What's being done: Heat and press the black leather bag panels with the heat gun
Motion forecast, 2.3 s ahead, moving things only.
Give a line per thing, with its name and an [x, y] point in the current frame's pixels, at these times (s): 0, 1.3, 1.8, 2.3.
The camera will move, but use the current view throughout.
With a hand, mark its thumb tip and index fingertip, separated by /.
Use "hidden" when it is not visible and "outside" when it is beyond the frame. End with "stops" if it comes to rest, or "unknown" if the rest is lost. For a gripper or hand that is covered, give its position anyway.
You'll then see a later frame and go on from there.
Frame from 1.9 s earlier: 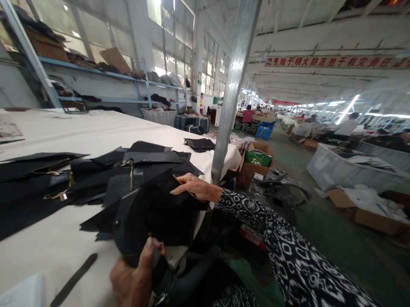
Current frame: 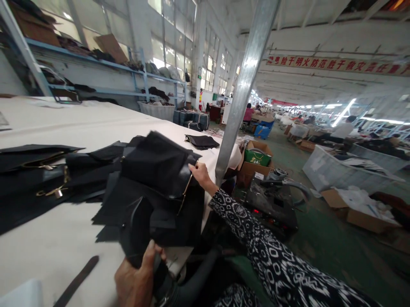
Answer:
black heat gun with hose: [138, 235] hidden hidden [150, 236]
black zippered bag panel: [159, 166] [186, 146] [199, 201] [205, 213]
right hand: [189, 165]/[190, 171] [199, 142]/[195, 146] [200, 166]/[207, 164] [198, 187]/[201, 184]

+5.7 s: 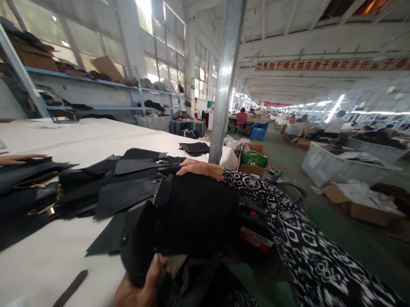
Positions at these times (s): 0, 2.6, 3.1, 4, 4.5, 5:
black heat gun with hose: hidden [151, 245] [138, 248] [115, 260] [115, 259] [147, 252]
black zippered bag panel: [195, 213] [205, 234] [194, 208] [160, 219] [166, 216] [184, 219]
right hand: [177, 174]/[183, 176] [186, 199]/[183, 200] [186, 168]/[186, 171] [145, 195]/[139, 184] [154, 185]/[158, 182] [181, 184]/[187, 184]

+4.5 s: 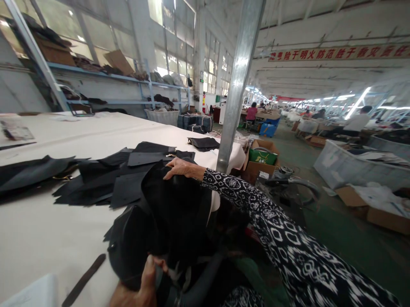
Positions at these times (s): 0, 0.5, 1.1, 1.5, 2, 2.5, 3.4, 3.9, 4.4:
black heat gun with hose: [130, 247] [160, 243] [183, 246] [175, 247] [185, 238] [186, 231] [165, 239] [170, 229] [175, 224]
black zippered bag panel: [176, 209] [194, 214] [215, 248] [214, 241] [215, 234] [215, 220] [153, 127] [176, 171] [176, 171]
left hand: [150, 252]/[148, 273] [182, 254]/[176, 268] [202, 269]/[195, 276] [196, 261]/[192, 268] [203, 255]/[200, 265] [201, 245]/[200, 255] [181, 246]/[180, 264] [183, 236]/[185, 247] [189, 231]/[190, 242]
right hand: [165, 179]/[169, 176] [191, 179]/[197, 179] [200, 221]/[204, 223] [208, 222]/[220, 221] [205, 209]/[213, 209] [201, 199]/[208, 197] [187, 148]/[178, 142] [201, 190]/[201, 191] [189, 182]/[193, 186]

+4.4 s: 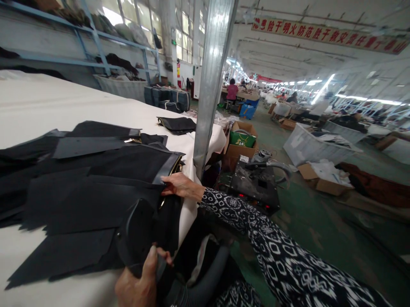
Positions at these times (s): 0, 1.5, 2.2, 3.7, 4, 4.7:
black heat gun with hose: [136, 239] [148, 241] [143, 236] [71, 306] [72, 299] [141, 239]
black zippered bag panel: [106, 203] [127, 179] [112, 206] [106, 169] [128, 164] [96, 203]
left hand: [157, 245]/[160, 256] [168, 252]/[171, 260] [168, 249]/[169, 257] [117, 305]/[129, 305] [116, 298]/[127, 301] [146, 261]/[154, 262]
right hand: [157, 177]/[163, 181] [158, 172]/[165, 177] [167, 194]/[178, 192] [149, 146]/[150, 147] [155, 153]/[153, 156] outside/[146, 268]

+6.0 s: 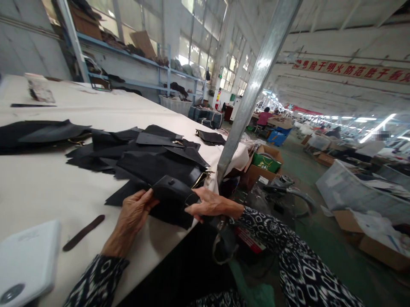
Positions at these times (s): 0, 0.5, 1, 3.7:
black heat gun with hose: [176, 192] [187, 208] [183, 199] [195, 190]
black zippered bag panel: [157, 166] [157, 166] [157, 166] [103, 179]
right hand: [187, 212]/[193, 211] [202, 233]/[204, 230] [197, 222]/[201, 221] [204, 208]/[204, 207]

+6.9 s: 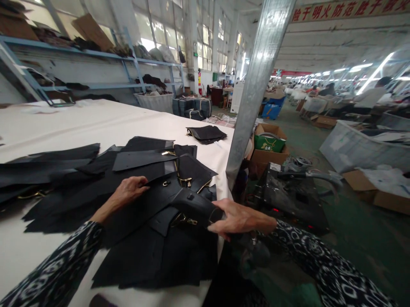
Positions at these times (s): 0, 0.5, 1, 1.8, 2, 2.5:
black heat gun with hose: [197, 208] [197, 185] [199, 194] [215, 193] [211, 197] [193, 214]
black bag panel with gold ring: [141, 207] [144, 231] [151, 239] [162, 252] [165, 262] [170, 261]
left hand: [150, 186]/[148, 187] [160, 199]/[151, 204] unknown
right hand: [211, 232]/[215, 228] [198, 205]/[205, 204] [205, 215]/[210, 214] [221, 211]/[228, 213] [219, 214]/[225, 215] [199, 231]/[207, 230]

